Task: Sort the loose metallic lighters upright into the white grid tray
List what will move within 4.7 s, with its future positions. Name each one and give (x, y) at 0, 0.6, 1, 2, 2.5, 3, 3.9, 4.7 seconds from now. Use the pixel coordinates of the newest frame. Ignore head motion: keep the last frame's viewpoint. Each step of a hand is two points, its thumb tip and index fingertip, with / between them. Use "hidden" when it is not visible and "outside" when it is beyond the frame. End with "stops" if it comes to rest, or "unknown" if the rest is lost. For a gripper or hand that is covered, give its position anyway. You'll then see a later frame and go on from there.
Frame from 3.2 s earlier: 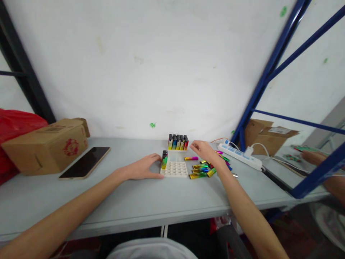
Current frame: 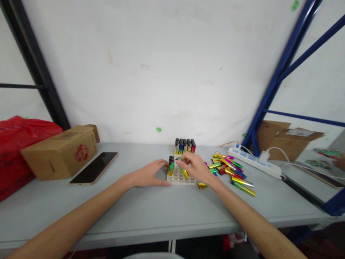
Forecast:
green and gold lighter: (184, 170) (170, 172) stops
magenta and gold lighter: (200, 164) (200, 164) (200, 164) (196, 154) (196, 153) (187, 160) (172, 172) (167, 172)
right hand: (177, 161)/(183, 167) (168, 172)/(173, 171) (191, 155)/(191, 158) (196, 146)/(194, 152) (188, 150)/(194, 159) unknown

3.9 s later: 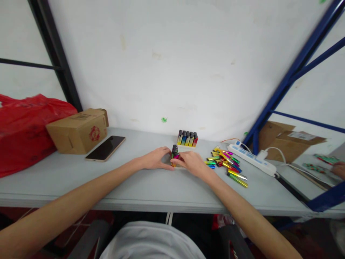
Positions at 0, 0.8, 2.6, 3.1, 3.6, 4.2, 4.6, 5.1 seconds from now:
blue and gold lighter: (211, 163) (207, 166) (190, 149) (186, 150) (180, 150) stops
green and gold lighter: hidden hidden hidden hidden hidden (207, 161) (206, 160) (206, 153)
right hand: (172, 161)/(180, 163) (213, 167)/(209, 165) (188, 139)/(190, 153) (184, 142)/(181, 149) (178, 151)/(181, 148) (207, 153)/(204, 152) (210, 163)/(206, 161) (209, 151)/(207, 150)

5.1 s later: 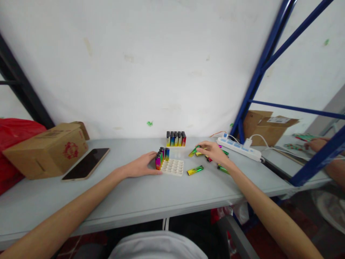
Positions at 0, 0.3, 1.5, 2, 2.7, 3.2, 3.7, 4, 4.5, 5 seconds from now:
green and gold lighter: (195, 151) (184, 136) (179, 148) (169, 157) (167, 155) stops
silver and gold lighter: hidden hidden hidden hidden hidden hidden (201, 142) (201, 141) (202, 140) (181, 137)
right hand: (196, 149)/(196, 148) (182, 130)/(182, 133) (177, 138)/(176, 151) (166, 152)/(171, 155) (164, 158)/(173, 159) (209, 152)/(209, 145) (198, 155)/(194, 147) (198, 144)/(194, 140) (201, 142)/(200, 141) (181, 131)/(180, 134)

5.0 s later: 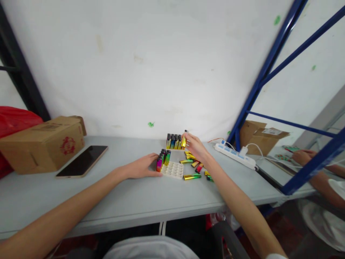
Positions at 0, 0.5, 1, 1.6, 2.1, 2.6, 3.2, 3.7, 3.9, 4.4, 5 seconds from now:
silver and gold lighter: (184, 140) (178, 151) (178, 153) (168, 161) (167, 160) (167, 159) (167, 159) (167, 159) (167, 159) (167, 159) hidden
green and gold lighter: (206, 158) (206, 158) (206, 158) (206, 158) (206, 158) (206, 154) (203, 142) (184, 151) (183, 152) (182, 153) (168, 162)
right hand: (184, 134)/(183, 137) (175, 145)/(181, 155) (174, 148)/(176, 154) (165, 159)/(171, 163) (163, 162)/(170, 163) (199, 150)/(200, 151) (200, 141)/(200, 142) (182, 144)/(182, 152) (177, 148)/(182, 158) (176, 151)/(180, 158) (169, 159)/(177, 165)

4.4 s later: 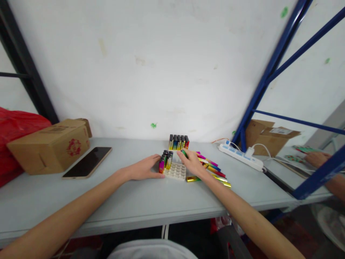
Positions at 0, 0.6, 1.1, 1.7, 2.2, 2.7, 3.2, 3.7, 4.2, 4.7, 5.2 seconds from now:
green and gold lighter: (185, 154) (170, 164) (169, 165) (168, 165) (168, 165) (168, 165) (168, 165) (168, 165) hidden hidden hidden
magenta and gold lighter: (201, 156) (201, 156) (201, 156) (201, 153) (198, 148) (187, 156) (185, 155) (174, 165) (167, 165) stops
silver and gold lighter: hidden hidden hidden hidden hidden hidden hidden hidden (199, 161) (202, 159) (200, 149)
right hand: (178, 152)/(183, 159) (171, 160)/(179, 167) (170, 163)/(178, 167) (199, 156)/(200, 155) (195, 143)/(195, 148) (179, 153)/(188, 161) (178, 154)/(183, 161) (172, 160)/(179, 167) (166, 170)/(176, 174) (199, 160)/(202, 160) (193, 148)/(196, 151)

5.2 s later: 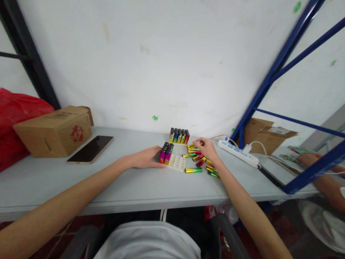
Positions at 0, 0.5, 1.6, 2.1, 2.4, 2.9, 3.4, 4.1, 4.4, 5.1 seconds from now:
silver and gold lighter: (199, 143) (190, 145) (177, 150) (182, 145) (176, 150) stops
magenta and gold lighter: (194, 147) hidden hidden hidden hidden hidden (193, 148) (190, 146) (191, 144) (181, 150)
right hand: (193, 142)/(195, 145) (188, 139)/(191, 149) (176, 148)/(178, 153) (181, 142)/(184, 148) (173, 149)/(178, 154) (183, 146)/(181, 148) (195, 148)/(194, 148) (191, 138)/(189, 142) (185, 140)/(189, 149) (181, 144)/(180, 152)

